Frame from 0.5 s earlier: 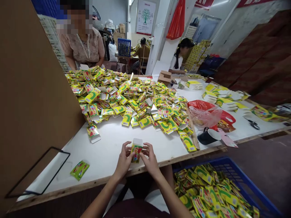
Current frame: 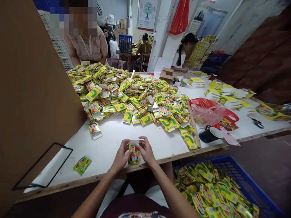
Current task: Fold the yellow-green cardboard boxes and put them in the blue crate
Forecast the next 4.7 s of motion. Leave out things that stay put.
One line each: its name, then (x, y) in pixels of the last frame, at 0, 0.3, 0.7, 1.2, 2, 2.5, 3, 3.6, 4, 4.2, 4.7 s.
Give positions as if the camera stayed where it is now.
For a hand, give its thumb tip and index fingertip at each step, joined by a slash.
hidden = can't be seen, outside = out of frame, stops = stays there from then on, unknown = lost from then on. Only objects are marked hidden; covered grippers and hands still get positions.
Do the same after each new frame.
yellow-green cardboard box: (128, 116) (128, 116) (128, 116) (127, 115) (138, 154) (138, 155) (137, 155) (186, 164) hidden hidden hidden
yellow-green cardboard box: hidden hidden hidden hidden hidden hidden (128, 135) (130, 141) (139, 147) (134, 150) (135, 156)
left hand: (133, 150)/(132, 142) (132, 151)/(132, 148) (131, 150)/(133, 149) (132, 122)/(124, 115) (137, 151)/(137, 146) (137, 150)/(138, 148) (136, 148)/(138, 147) (126, 144)/(135, 138) (136, 153)/(137, 139) (137, 155)/(129, 143) (135, 152)/(137, 149)
right hand: (138, 145)/(136, 140) (136, 149)/(133, 148) (134, 149)/(132, 149) (198, 157)/(198, 157) (144, 151)/(144, 145) (141, 148)/(138, 147) (140, 147)/(139, 148) (188, 158)/(186, 156) (153, 155)/(154, 151) (141, 150)/(145, 144) (139, 148)/(136, 147)

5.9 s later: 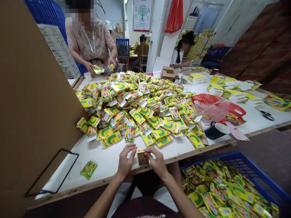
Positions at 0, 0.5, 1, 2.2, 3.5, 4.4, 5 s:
yellow-green cardboard box: (130, 133) (141, 142) (139, 157) (132, 159) hidden hidden hidden
yellow-green cardboard box: (112, 140) (112, 140) (112, 140) (112, 140) (137, 157) (136, 160) hidden
left hand: (134, 149)/(137, 147) (138, 146)/(133, 137) (137, 156)/(138, 149) (128, 153)/(131, 151) (136, 154)/(136, 149) (134, 151)/(136, 151) (118, 123)/(117, 122)
right hand: (148, 152)/(145, 151) (173, 155)/(171, 152) (143, 151)/(140, 151) (139, 153)/(136, 152) (140, 148)/(139, 150) (137, 149)/(135, 151) (202, 160)/(200, 159)

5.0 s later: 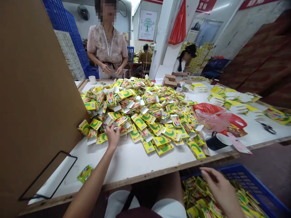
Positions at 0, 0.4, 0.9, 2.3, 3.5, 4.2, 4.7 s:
yellow-green cardboard box: (112, 128) (137, 161) (138, 165) hidden hidden hidden hidden
yellow-green cardboard box: hidden (122, 130) (122, 130) (119, 128) (140, 165) (145, 163) hidden
left hand: (120, 127)/(119, 127) (131, 154)/(134, 154) (136, 159)/(139, 157) (126, 133)/(123, 124) (137, 159)/(138, 157) (136, 159)/(137, 154) (138, 163)/(139, 162)
right hand: (204, 172)/(202, 171) (144, 159)/(145, 152) (142, 156)/(139, 157) (205, 171)/(205, 171) (142, 156)/(139, 156) (153, 156)/(150, 155) (165, 145)/(160, 137)

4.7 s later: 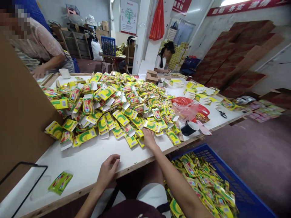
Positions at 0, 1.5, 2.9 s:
yellow-green cardboard box: (142, 133) (127, 158) hidden
yellow-green cardboard box: (142, 142) (142, 142) (133, 152)
left hand: (118, 160)/(119, 158) (124, 152)/(124, 150) (130, 150)/(126, 143)
right hand: (145, 138)/(140, 131) (127, 149)/(126, 148) (137, 151)/(138, 144)

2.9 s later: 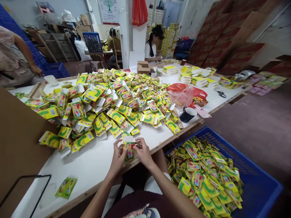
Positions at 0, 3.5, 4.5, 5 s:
yellow-green cardboard box: (129, 137) (129, 137) (123, 150) (123, 154)
right hand: (136, 146)/(136, 140) (201, 150)/(198, 146) (127, 150)/(128, 143) (129, 154)/(125, 149)

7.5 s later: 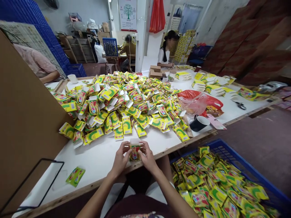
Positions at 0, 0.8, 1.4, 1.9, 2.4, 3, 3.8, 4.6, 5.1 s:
yellow-green cardboard box: (135, 151) (132, 155) (153, 151) hidden hidden hidden hidden hidden hidden
yellow-green cardboard box: (140, 130) (140, 130) (140, 130) (139, 129) (131, 149) (131, 155) stops
left hand: (131, 149)/(130, 144) (130, 147)/(130, 145) (127, 150)/(126, 144) (130, 151)/(131, 149) (129, 148)/(124, 141) (128, 147)/(127, 142) (128, 148)/(130, 144) (129, 148)/(131, 146) (129, 147)/(131, 146)
right hand: (139, 151)/(138, 144) (132, 144)/(130, 144) (155, 144)/(153, 144) (139, 136)/(143, 131) (136, 147)/(135, 143) (134, 144)/(133, 145) (133, 146)/(130, 142) (133, 146)/(131, 146) (132, 145)/(131, 146)

